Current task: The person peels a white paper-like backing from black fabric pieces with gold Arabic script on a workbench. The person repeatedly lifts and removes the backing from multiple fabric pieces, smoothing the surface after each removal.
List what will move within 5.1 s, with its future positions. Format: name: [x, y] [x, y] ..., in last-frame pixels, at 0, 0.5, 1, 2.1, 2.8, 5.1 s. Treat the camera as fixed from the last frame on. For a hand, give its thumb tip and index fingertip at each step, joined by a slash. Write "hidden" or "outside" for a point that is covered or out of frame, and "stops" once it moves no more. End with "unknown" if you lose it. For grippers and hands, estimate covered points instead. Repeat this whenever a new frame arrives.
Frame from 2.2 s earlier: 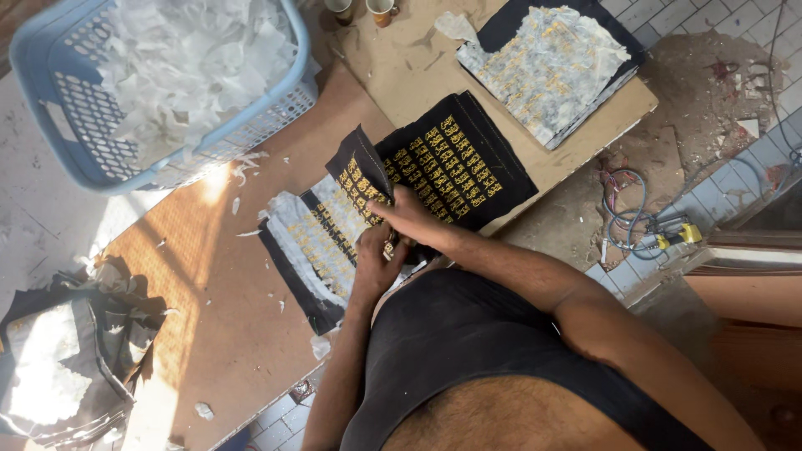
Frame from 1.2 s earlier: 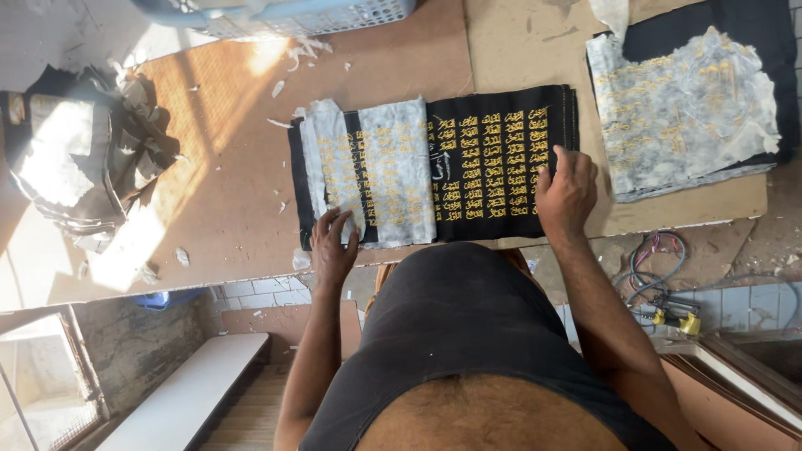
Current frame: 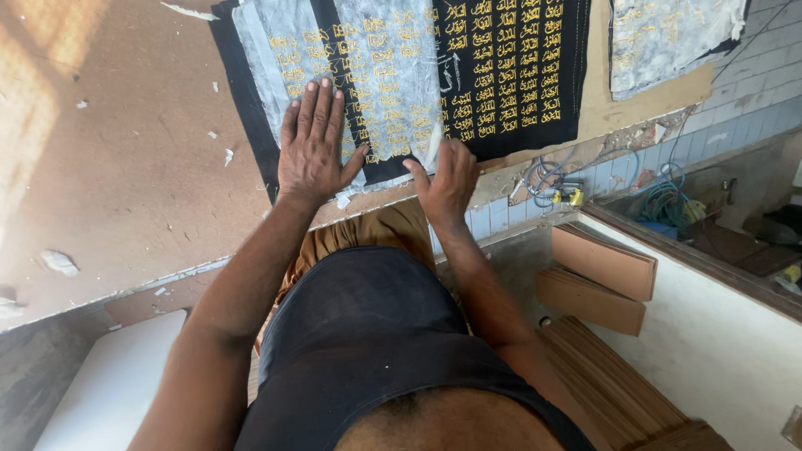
bunch of white backing paper scraps: [434, 145] [513, 121] [316, 178] [379, 94] [279, 113] outside
left hand: [366, 146]/[337, 90] [358, 143]/[338, 97] [295, 199]/[260, 158] [306, 200]/[268, 177] [306, 197]/[265, 180] [305, 200]/[284, 161]
right hand: [420, 162]/[447, 150] [498, 139]/[495, 133] [315, 200]/[319, 171] [382, 115]/[372, 98] [275, 112]/[270, 98] outside

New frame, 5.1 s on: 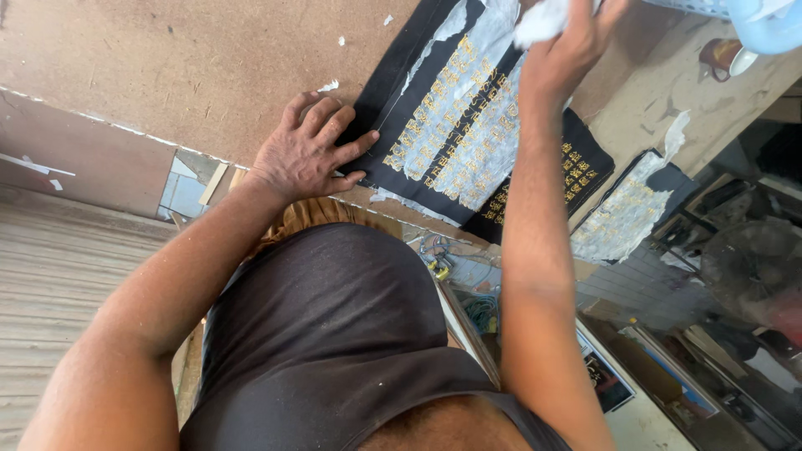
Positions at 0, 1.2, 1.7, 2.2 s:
bunch of white backing paper scraps: [541, 23] [446, 29] [422, 64] [500, 20]
right hand: [567, 19]/outside [470, 27]/[481, 22] [429, 41]/[448, 32] [511, 20]/[525, 13]

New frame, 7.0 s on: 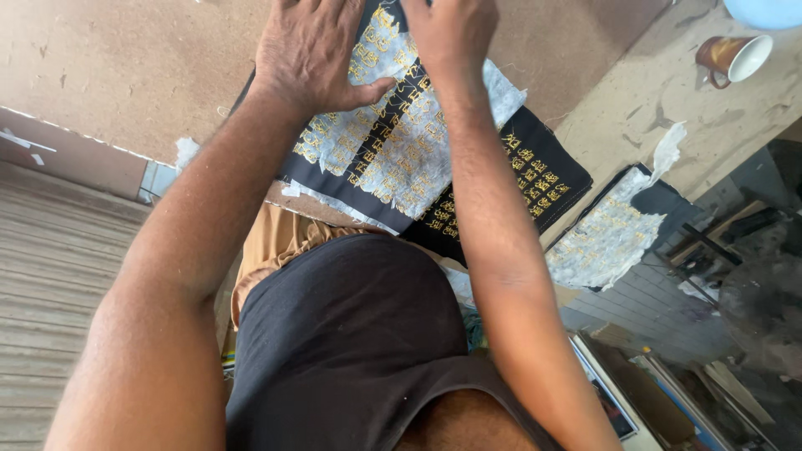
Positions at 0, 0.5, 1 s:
bunch of white backing paper scraps: hidden [521, 41] [445, 78]
right hand: outside [521, 43]/[530, 26] [465, 68]/[474, 62]

